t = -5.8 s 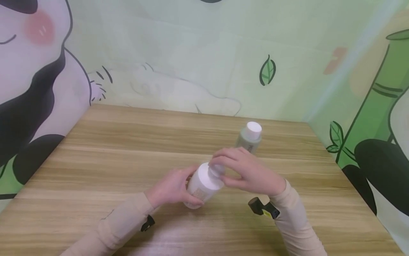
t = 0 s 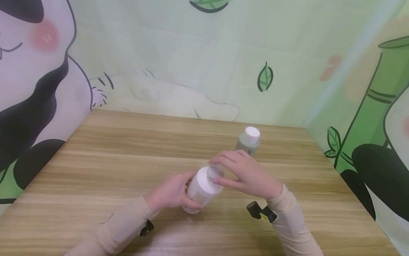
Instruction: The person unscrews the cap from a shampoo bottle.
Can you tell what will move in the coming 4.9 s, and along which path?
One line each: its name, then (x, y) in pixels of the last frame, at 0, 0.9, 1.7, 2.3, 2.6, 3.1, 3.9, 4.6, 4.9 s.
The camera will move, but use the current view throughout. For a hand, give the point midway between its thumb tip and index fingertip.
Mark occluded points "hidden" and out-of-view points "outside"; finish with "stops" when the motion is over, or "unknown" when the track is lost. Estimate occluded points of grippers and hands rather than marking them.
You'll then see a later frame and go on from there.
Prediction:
white shampoo bottle: (202, 190) (202, 189) (203, 190) (199, 185) (179, 176) (141, 172) (131, 178) (131, 184) (130, 184)
small silver-grey cap: (215, 174) (215, 175) (218, 172) (223, 155) (220, 153) (198, 159) (179, 185) (181, 190) (182, 190)
left hand: (202, 188) (202, 188) (202, 188) (197, 182) (182, 172) (148, 166) (138, 171) (137, 177) (132, 170)
right hand: (209, 169) (207, 173) (215, 169) (218, 154) (212, 151) (192, 158) (173, 179) (175, 187) (179, 176)

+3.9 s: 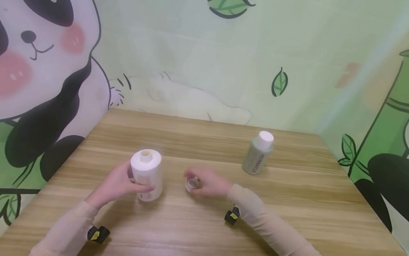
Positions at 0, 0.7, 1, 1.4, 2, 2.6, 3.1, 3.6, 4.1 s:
grey-green shampoo bottle: (258, 155) (258, 155) (258, 155) (258, 155) (258, 155) (263, 161) (245, 181) (227, 197) (232, 202)
white screw cap: (265, 139) (265, 139) (265, 139) (265, 139) (265, 139) (265, 143) (254, 165) (242, 188) (246, 189)
left hand: (154, 169) (153, 175) (149, 168) (192, 157) (247, 146) (258, 153) (241, 175) (225, 194) (231, 198)
right hand: (186, 179) (188, 187) (193, 176) (237, 140) (254, 133) (254, 139) (240, 160) (233, 187) (239, 190)

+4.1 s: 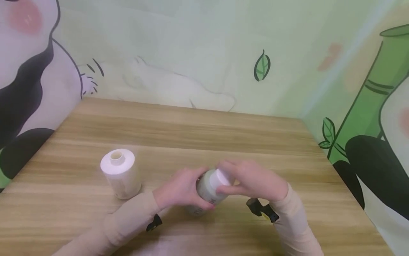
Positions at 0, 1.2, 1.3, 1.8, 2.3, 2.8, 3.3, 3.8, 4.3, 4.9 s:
right hand: (216, 181) (216, 179) (218, 181) (215, 172) (218, 179) (220, 176) stops

